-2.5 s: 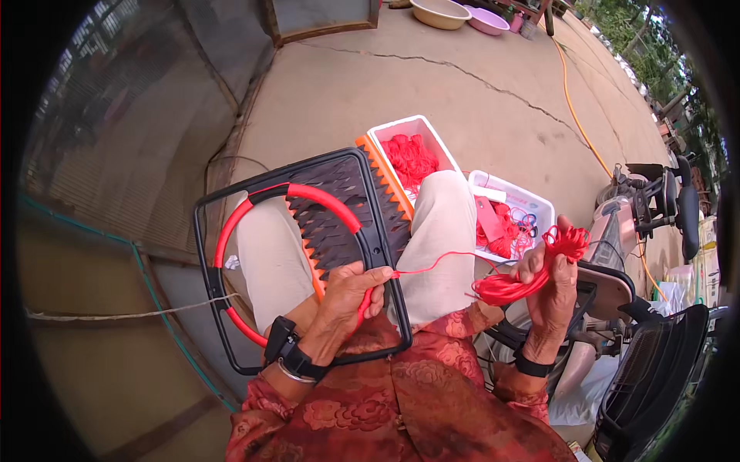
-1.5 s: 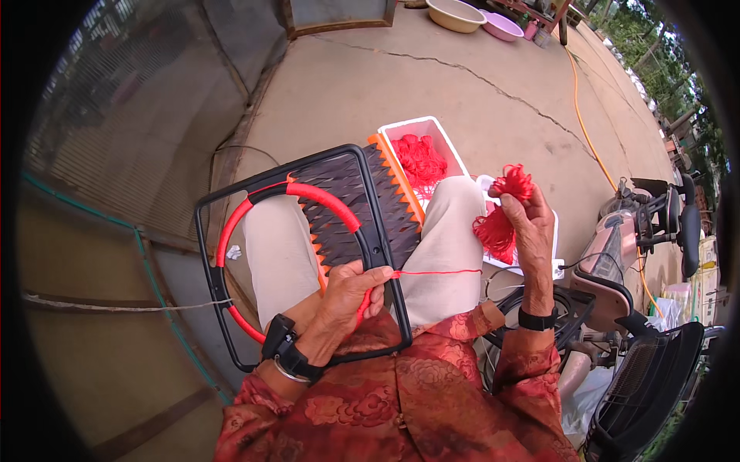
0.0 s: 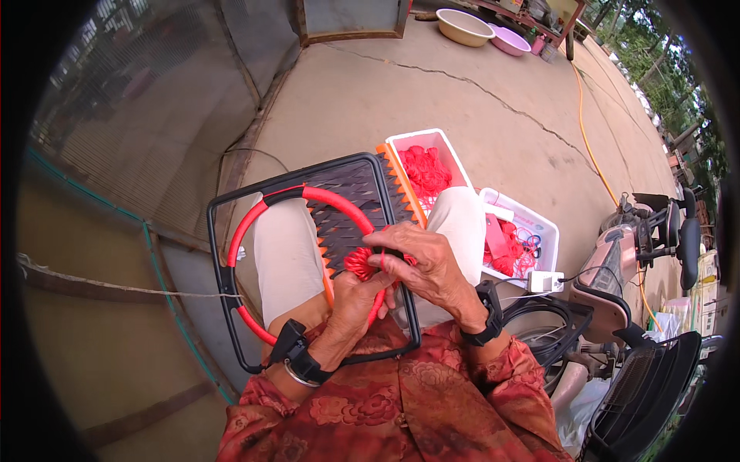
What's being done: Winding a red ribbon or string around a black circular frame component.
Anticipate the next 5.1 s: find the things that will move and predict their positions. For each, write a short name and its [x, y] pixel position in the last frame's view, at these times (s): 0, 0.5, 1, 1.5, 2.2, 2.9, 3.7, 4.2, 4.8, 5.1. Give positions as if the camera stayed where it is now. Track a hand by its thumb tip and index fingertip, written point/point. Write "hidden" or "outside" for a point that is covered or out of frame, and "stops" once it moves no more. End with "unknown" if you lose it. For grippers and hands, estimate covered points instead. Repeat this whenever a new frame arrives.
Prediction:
bundle of red string: [372, 261] [391, 247] [557, 266] [482, 314] [507, 313] [394, 241] [375, 247] [440, 220] [492, 203] [455, 244]
left hand: [392, 271]/[392, 279] [369, 275]/[354, 243] [375, 265]/[382, 263] [372, 263]/[378, 266] [376, 273]/[371, 273] [356, 259]/[358, 252] [352, 255]/[361, 249] [352, 254]/[369, 255] [381, 266]/[394, 269] [387, 266]/[399, 272]
right hand: [379, 262]/[371, 237] [434, 192]/[418, 184] [528, 245]/[530, 239] [455, 287]/[468, 295] [490, 273]/[494, 279] [330, 274]/[332, 237] [394, 269]/[394, 245] [455, 196]/[443, 183] [493, 182]/[494, 180] [444, 228]/[444, 224]

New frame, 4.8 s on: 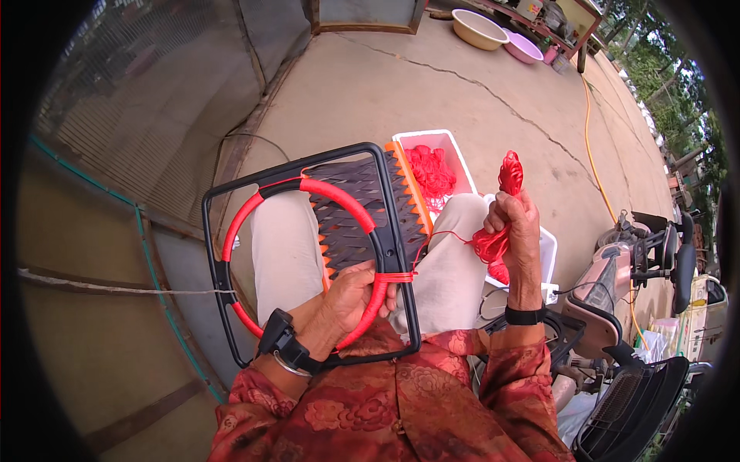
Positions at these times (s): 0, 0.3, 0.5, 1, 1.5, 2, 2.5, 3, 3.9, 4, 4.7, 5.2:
black frame with red-wrapped ring: [304, 261] [302, 261] [302, 261] [302, 262] [302, 264] [300, 264] [301, 264] [309, 261] [318, 258] stops
bundle of red string: [501, 214] [460, 252] [445, 252] [370, 229] [362, 224] [433, 240] [543, 304] [478, 287] [466, 286] [461, 280] [458, 294] [471, 293]
left hand: [382, 269]/[395, 273] [387, 269]/[400, 275] [378, 263]/[390, 270] [357, 256]/[358, 245] [378, 272]/[394, 274] [369, 263]/[383, 271] [367, 257]/[381, 264] [382, 272]/[382, 278] [405, 275]/[399, 286] [407, 279]/[399, 289] stops
right hand: [504, 193]/[504, 191] [451, 236]/[450, 231] [438, 233]/[436, 228] [364, 251]/[352, 239] [386, 267]/[376, 262] [435, 253]/[445, 232] [561, 303]/[534, 283] [465, 286]/[462, 277] [457, 269]/[446, 281] [455, 267]/[447, 286] [446, 282]/[446, 301] [469, 278]/[457, 280]

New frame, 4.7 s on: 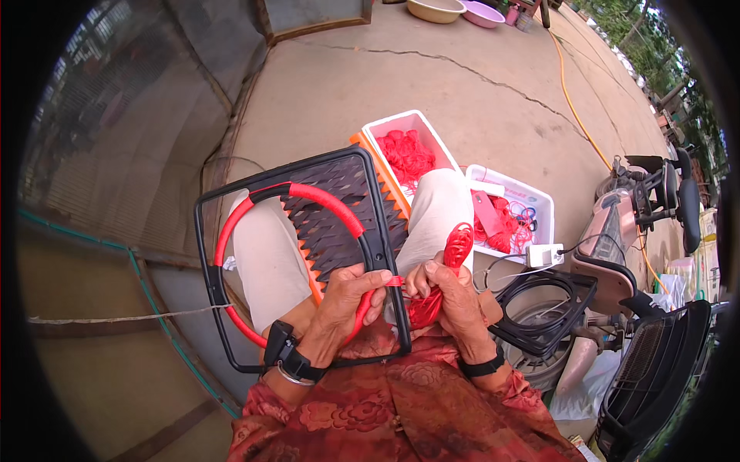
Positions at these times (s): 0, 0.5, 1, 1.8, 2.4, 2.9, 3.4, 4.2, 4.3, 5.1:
bundle of red string: [444, 275] [458, 271] [588, 230] [476, 153] [355, 245] [343, 250] [345, 250] [463, 258] [476, 262] [449, 290]
left hand: [388, 274]/[386, 283] [390, 273]/[387, 282] [391, 267]/[387, 277] [378, 261]/[378, 265] [358, 254]/[362, 246] [339, 252]/[347, 254] [341, 254]/[343, 249] [353, 249]/[365, 253] [355, 249]/[366, 251] [375, 258]/[388, 268]
right hand: [429, 264]/[433, 284] [452, 256]/[442, 260] [610, 199]/[593, 202] [454, 171]/[447, 146] [386, 254]/[384, 245] [435, 271]/[429, 273] [369, 274]/[354, 235] [457, 250]/[463, 238] [475, 246]/[479, 234] [417, 282]/[420, 297]

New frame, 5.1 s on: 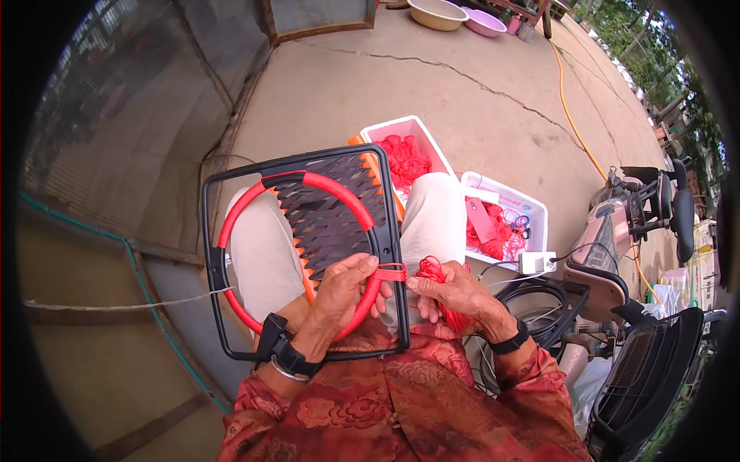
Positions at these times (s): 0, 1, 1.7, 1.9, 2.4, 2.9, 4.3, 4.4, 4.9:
bundle of red string: [442, 291] [437, 314] [379, 251] [354, 253] [376, 242] [376, 238] [339, 245] [344, 249] [343, 234]
left hand: [370, 257]/[382, 268] [365, 272]/[364, 277] [346, 258]/[355, 247] [347, 255]/[357, 250] [339, 252]/[352, 251] [341, 254]/[360, 252] [316, 256]/[325, 257] [328, 257]/[337, 259] [341, 255]/[352, 253]
right hand: [410, 283]/[413, 297] [417, 290]/[425, 309] [326, 271]/[326, 228] [362, 268]/[366, 235] [414, 275]/[413, 268] [397, 268]/[385, 247] [431, 218]/[438, 206] [429, 222]/[436, 202] [380, 257]/[377, 249]

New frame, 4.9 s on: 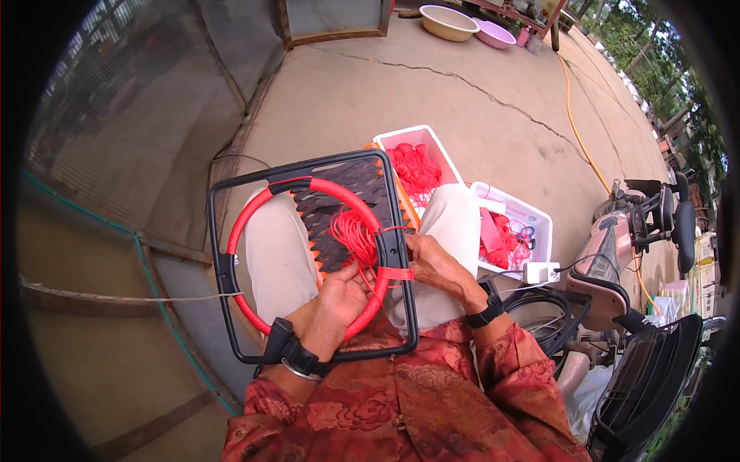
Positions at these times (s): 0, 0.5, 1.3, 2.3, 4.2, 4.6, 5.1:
black frame with red-wrapped ring: [309, 259] [309, 260] [304, 261] [306, 260] [291, 264] [290, 270] [300, 269]
bundle of red string: [356, 238] [401, 226] [450, 247] [522, 276] [538, 262] [576, 238] [349, 245]
left hand: [352, 259]/[364, 257] [368, 267]/[384, 276] [387, 267]/[389, 277] [379, 259]/[390, 273] [384, 264]/[378, 275] [377, 265]/[372, 276] [385, 270]/[386, 271]
right hand: [393, 262]/[389, 254] [407, 237]/[398, 241] [465, 258]/[472, 251] [512, 264]/[518, 257] [552, 239]/[543, 230] [596, 215]/[582, 211] [378, 251]/[366, 227]

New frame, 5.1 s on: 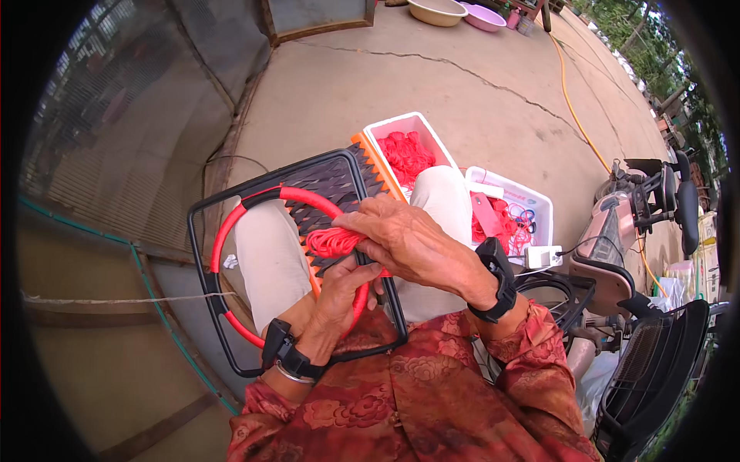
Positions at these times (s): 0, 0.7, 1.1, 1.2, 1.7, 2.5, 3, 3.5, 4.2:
bundle of red string: [338, 240] [356, 218] [355, 217] [355, 216] [353, 214] [347, 214] [345, 215] [362, 224] [337, 249]
left hand: [378, 263]/[379, 265] [350, 259]/[357, 251] [351, 259]/[359, 250] [349, 259]/[357, 249] [347, 258]/[352, 247] [342, 258]/[348, 245] [342, 259]/[348, 247] [340, 258]/[346, 241] [334, 251]/[342, 240]
right hand: [367, 245]/[353, 221] [409, 259]/[401, 249] [405, 252]/[396, 245] [403, 254]/[394, 247] [403, 251]/[394, 245] [426, 255]/[419, 250] [416, 236]/[409, 231] [375, 245]/[360, 226] [370, 247]/[364, 238]

